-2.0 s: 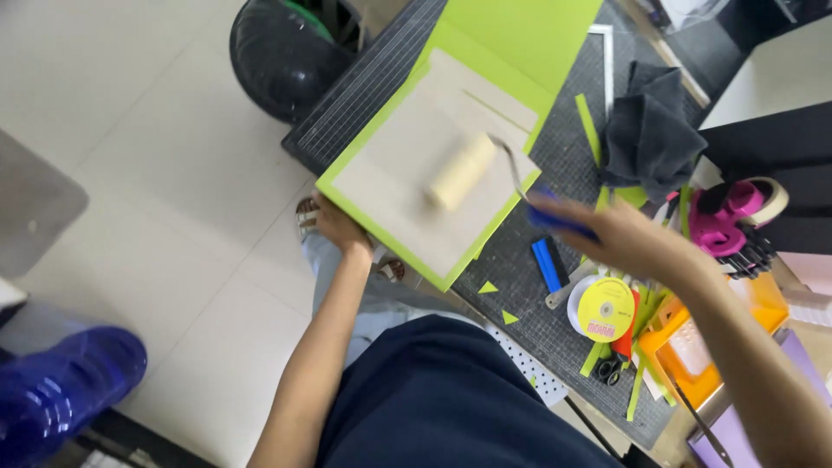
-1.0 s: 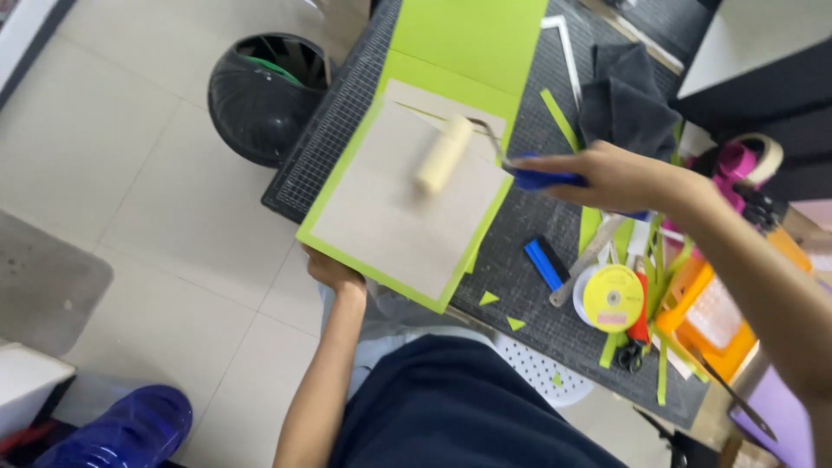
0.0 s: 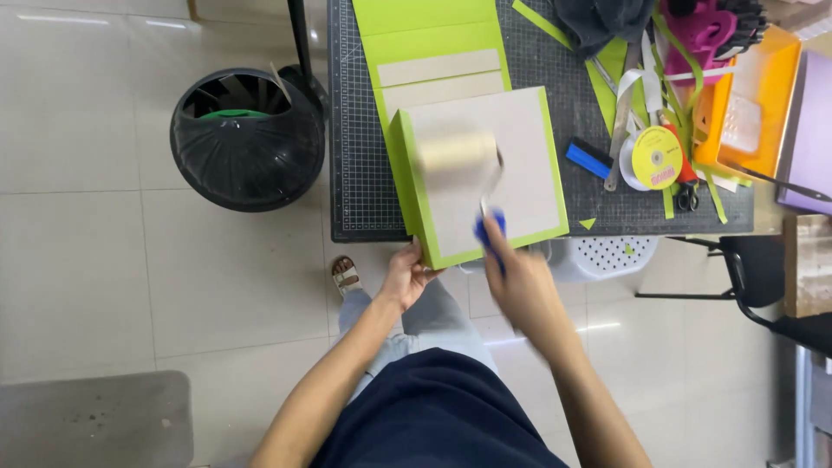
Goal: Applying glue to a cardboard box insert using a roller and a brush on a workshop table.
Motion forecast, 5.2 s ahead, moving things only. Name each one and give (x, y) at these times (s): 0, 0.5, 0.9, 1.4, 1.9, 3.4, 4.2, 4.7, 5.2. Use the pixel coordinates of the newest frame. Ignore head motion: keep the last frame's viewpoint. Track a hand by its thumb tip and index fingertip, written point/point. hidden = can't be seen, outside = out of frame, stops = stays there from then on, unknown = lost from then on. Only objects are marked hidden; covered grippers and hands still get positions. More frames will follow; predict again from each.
green-edged cardboard box insert: (481, 175) (471, 176) (471, 173) (477, 169) (477, 169) (474, 169) (470, 164) (454, 173) (462, 171)
paint roller with blue handle: (484, 195) (462, 145) (458, 151) (476, 205) (487, 247) (531, 263) (554, 180) (591, 215) (599, 198)
left hand: (419, 237)/(433, 239) (420, 232)/(428, 238) (418, 230)/(427, 238) (417, 231)/(428, 237) (416, 232)/(429, 236) (413, 237)/(424, 239) (407, 237)/(420, 237) (402, 246)/(409, 244) (410, 240)/(416, 239)
right hand: (486, 253)/(483, 213) (474, 202)/(466, 164) (468, 211)/(463, 170) (484, 273)/(476, 229) (493, 322)/(487, 278) (545, 324)/(532, 285) (564, 238)/(554, 197) (600, 260)/(587, 229) (611, 235)/(597, 204)

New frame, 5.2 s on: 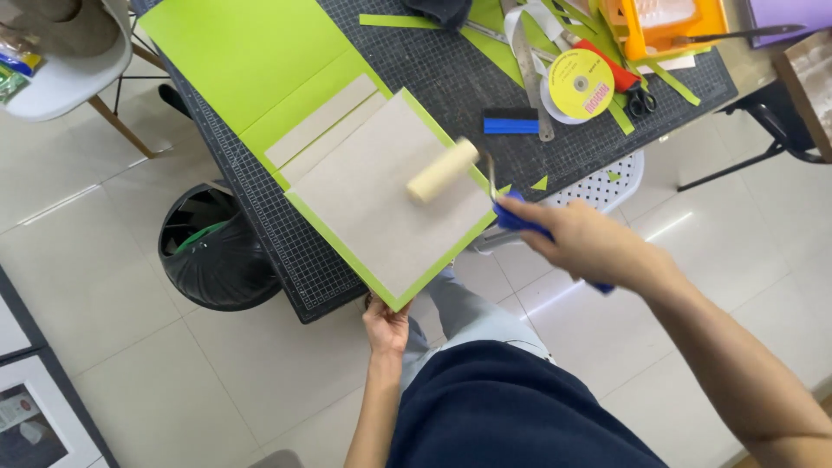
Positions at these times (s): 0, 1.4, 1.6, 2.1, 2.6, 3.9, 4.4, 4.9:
green-edged cardboard box insert: (393, 199) (393, 199) (394, 199) (389, 193) (386, 201) (405, 196) (387, 212) (373, 224)
paint roller with blue handle: (491, 192) (479, 172) (519, 224) (570, 240) (434, 243) (704, 16) (713, 15) (713, 15)
dark-handled glue brush: (741, 34) (741, 34) (741, 34) (741, 34) (741, 34) (741, 34) (732, 18) (722, 22)
left hand: (376, 285)/(381, 281) (377, 285)/(381, 280) (375, 286)/(380, 279) (388, 296)/(380, 275) (367, 297)/(372, 283) (417, 315)/(416, 297) unknown
right hand: (516, 225)/(495, 196) (507, 222)/(487, 189) (549, 277)/(528, 242) (612, 298)/(591, 247) (502, 233)/(461, 239) (695, 57)/(713, 27) (748, 11)/(762, 1) (690, 42)/(706, 31)

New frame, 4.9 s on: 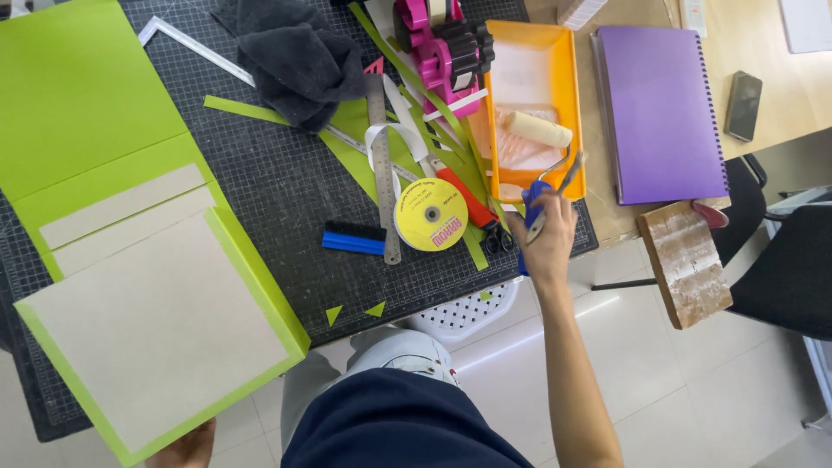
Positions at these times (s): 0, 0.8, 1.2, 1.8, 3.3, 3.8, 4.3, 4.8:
green-edged cardboard box insert: (161, 333) (161, 333) (161, 333) (161, 333) (176, 314) (200, 308) (230, 290) (217, 290)
dark-handled glue brush: (554, 198) (595, 226) (571, 202) (561, 182) (596, 179) (150, 290) (48, 318) (82, 352)
right hand: (525, 208)/(537, 203) (570, 234)/(578, 223) (564, 204)/(564, 203) (558, 181)/(550, 184) (624, 191)/(613, 196) (149, 287)/(143, 286) (27, 322)/(34, 315) (63, 353)/(76, 348)

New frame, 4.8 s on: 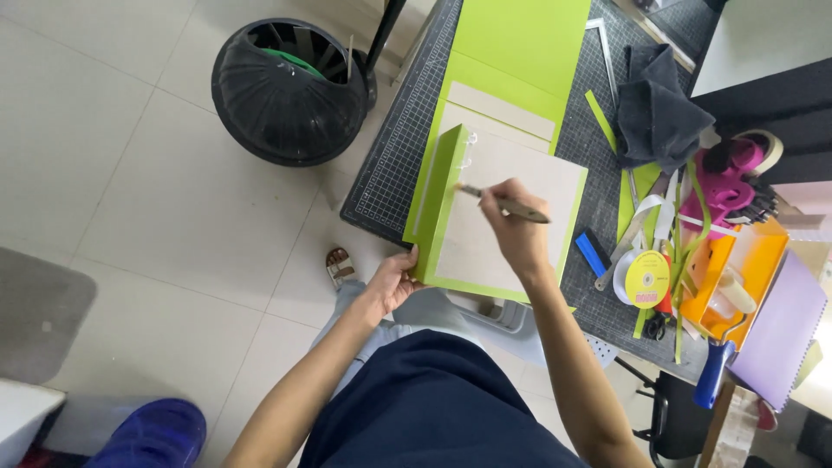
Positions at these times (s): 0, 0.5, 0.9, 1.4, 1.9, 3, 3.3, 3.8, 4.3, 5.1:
dark-handled glue brush: (504, 204) (489, 254) (474, 290) (477, 296) (488, 303) (515, 141) (505, 137) (515, 136) (523, 165) (505, 226)
left hand: (418, 247)/(427, 255) (418, 245)/(429, 254) (418, 245)/(429, 253) (416, 244)/(426, 252) (413, 242)/(424, 251) (432, 255)/(440, 256) stops
right hand: (487, 194)/(488, 195) (470, 252)/(473, 249) (462, 283)/(466, 279) (460, 294)/(464, 291) (473, 297)/(475, 294) (499, 131)/(501, 148) (493, 130)/(490, 141) (496, 138)/(494, 148) (499, 159)/(499, 163) (484, 232)/(487, 234)

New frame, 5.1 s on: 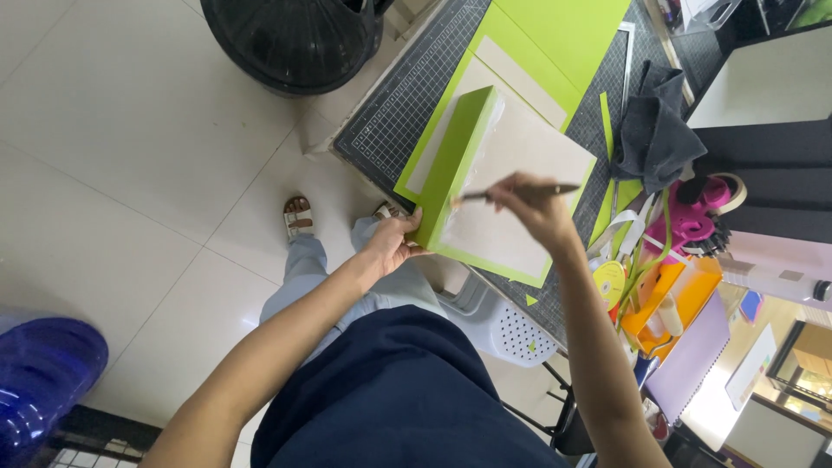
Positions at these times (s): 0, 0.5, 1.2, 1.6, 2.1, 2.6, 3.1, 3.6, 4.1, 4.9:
dark-handled glue brush: (516, 192) (509, 199) (490, 264) (492, 259) (514, 277) (544, 286) (572, 290) (529, 256) (495, 235) (509, 209)
right hand: (493, 194)/(493, 197) (490, 186)/(488, 192) (467, 249)/(464, 251) (468, 251)/(465, 253) (493, 263)/(491, 262) (525, 269)/(520, 272) (549, 270)/(543, 274) (506, 244)/(506, 245) (475, 225)/(476, 227) (493, 201)/(492, 205)

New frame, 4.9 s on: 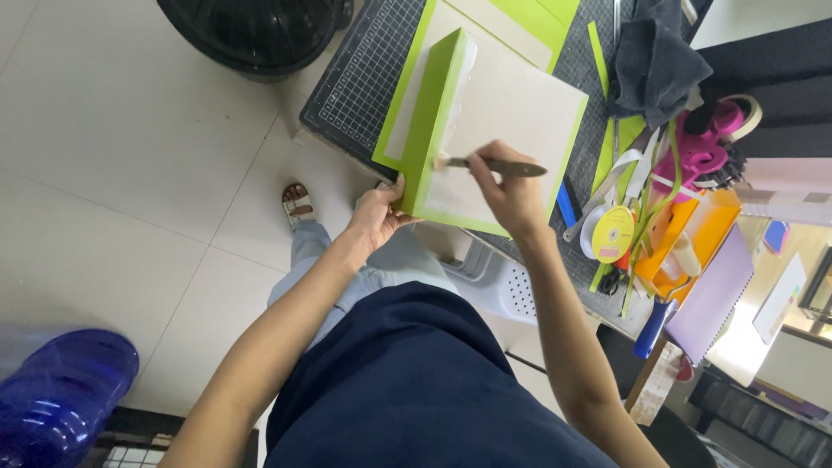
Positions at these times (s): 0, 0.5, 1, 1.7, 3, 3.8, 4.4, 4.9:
dark-handled glue brush: (491, 165) (520, 149) (510, 120) (519, 87) (557, 39) (584, 56) (615, 71) (521, 72)
right hand: (473, 158)/(473, 162) (501, 141)/(502, 144) (489, 113)/(490, 119) (500, 78)/(500, 85) (545, 32)/(541, 47) (567, 51)/(565, 58) (597, 60)/(594, 66) (501, 54)/(499, 71)

